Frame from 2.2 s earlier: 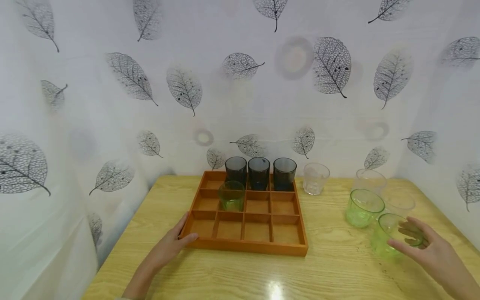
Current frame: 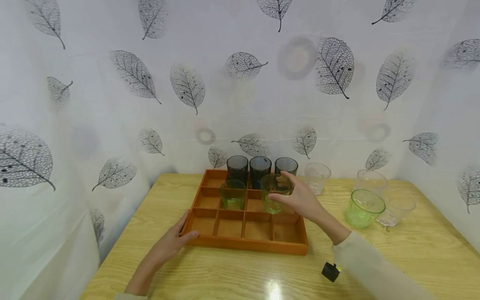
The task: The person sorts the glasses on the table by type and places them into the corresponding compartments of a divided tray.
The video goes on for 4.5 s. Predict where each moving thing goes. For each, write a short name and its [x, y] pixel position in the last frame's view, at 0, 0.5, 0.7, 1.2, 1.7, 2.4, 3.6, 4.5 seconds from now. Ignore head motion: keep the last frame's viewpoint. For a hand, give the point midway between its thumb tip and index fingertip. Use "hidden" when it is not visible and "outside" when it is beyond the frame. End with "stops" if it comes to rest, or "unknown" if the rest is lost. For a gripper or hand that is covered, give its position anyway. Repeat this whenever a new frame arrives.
green glass: [275, 193] [263, 190] [261, 192] [261, 196] stops
right hand: [274, 183] [262, 180] [260, 184] [262, 188] [278, 189] [305, 198] [362, 222] [383, 223]

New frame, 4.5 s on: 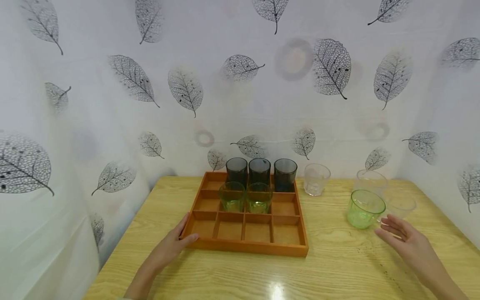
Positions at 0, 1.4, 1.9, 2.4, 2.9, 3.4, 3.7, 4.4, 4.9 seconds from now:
green glass: [365, 209] [361, 207] [352, 202] [328, 192] [301, 189] [288, 194] [288, 197] stops
right hand: [383, 224] [359, 203] [356, 196] [331, 187] [302, 181] [287, 188] [287, 191] [295, 194] [311, 195]

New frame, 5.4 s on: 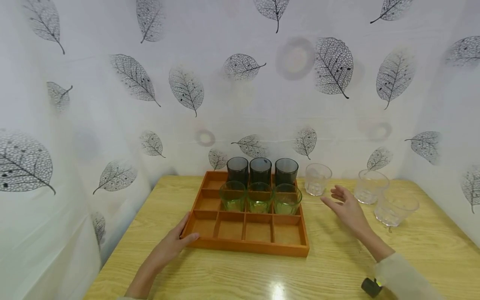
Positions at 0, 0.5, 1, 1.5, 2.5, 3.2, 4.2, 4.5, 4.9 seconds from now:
clear glass: [317, 179] [317, 179] [317, 179] [316, 179] [324, 193] [335, 214] [287, 225] [267, 222] [249, 219]
right hand: [329, 191] [332, 184] [327, 177] [321, 174] [327, 184] [336, 204] [288, 216] [268, 214] [247, 209]

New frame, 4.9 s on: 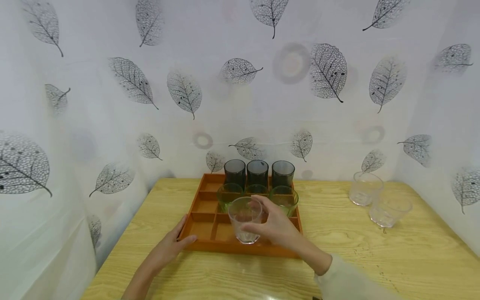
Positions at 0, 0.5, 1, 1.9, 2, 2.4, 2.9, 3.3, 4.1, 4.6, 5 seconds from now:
clear glass: [246, 220] [229, 213] [228, 221] stops
right hand: [245, 211] [228, 205] [229, 213] [274, 212] [280, 213] [303, 215] [335, 217] [364, 220] [409, 216] [406, 205] [397, 201]

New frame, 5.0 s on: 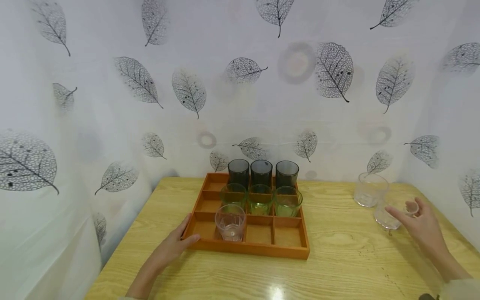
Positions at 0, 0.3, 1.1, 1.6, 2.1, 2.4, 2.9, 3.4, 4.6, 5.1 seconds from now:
clear glass: [395, 211] [395, 211] [395, 220] [381, 228] [354, 233] [337, 234] [310, 230] [281, 223] [261, 224] [260, 227]
right hand: [404, 202] [401, 202] [400, 212] [384, 219] [355, 223] [337, 223] [309, 219] [280, 214] [261, 218] [270, 219]

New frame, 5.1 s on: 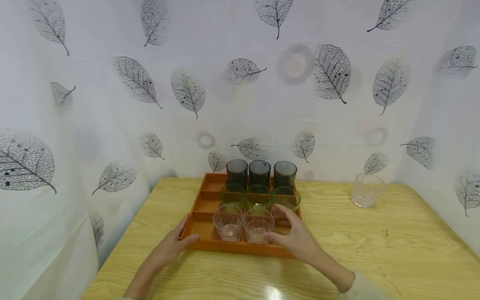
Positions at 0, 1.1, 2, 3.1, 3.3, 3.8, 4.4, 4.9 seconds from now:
clear glass: [367, 190] [367, 190] [367, 190] [367, 190] [367, 190] [368, 190] [370, 198] [372, 209]
right hand: [269, 219] [330, 220] [385, 215] [378, 188] [377, 185] [373, 183] [376, 189] [377, 200]

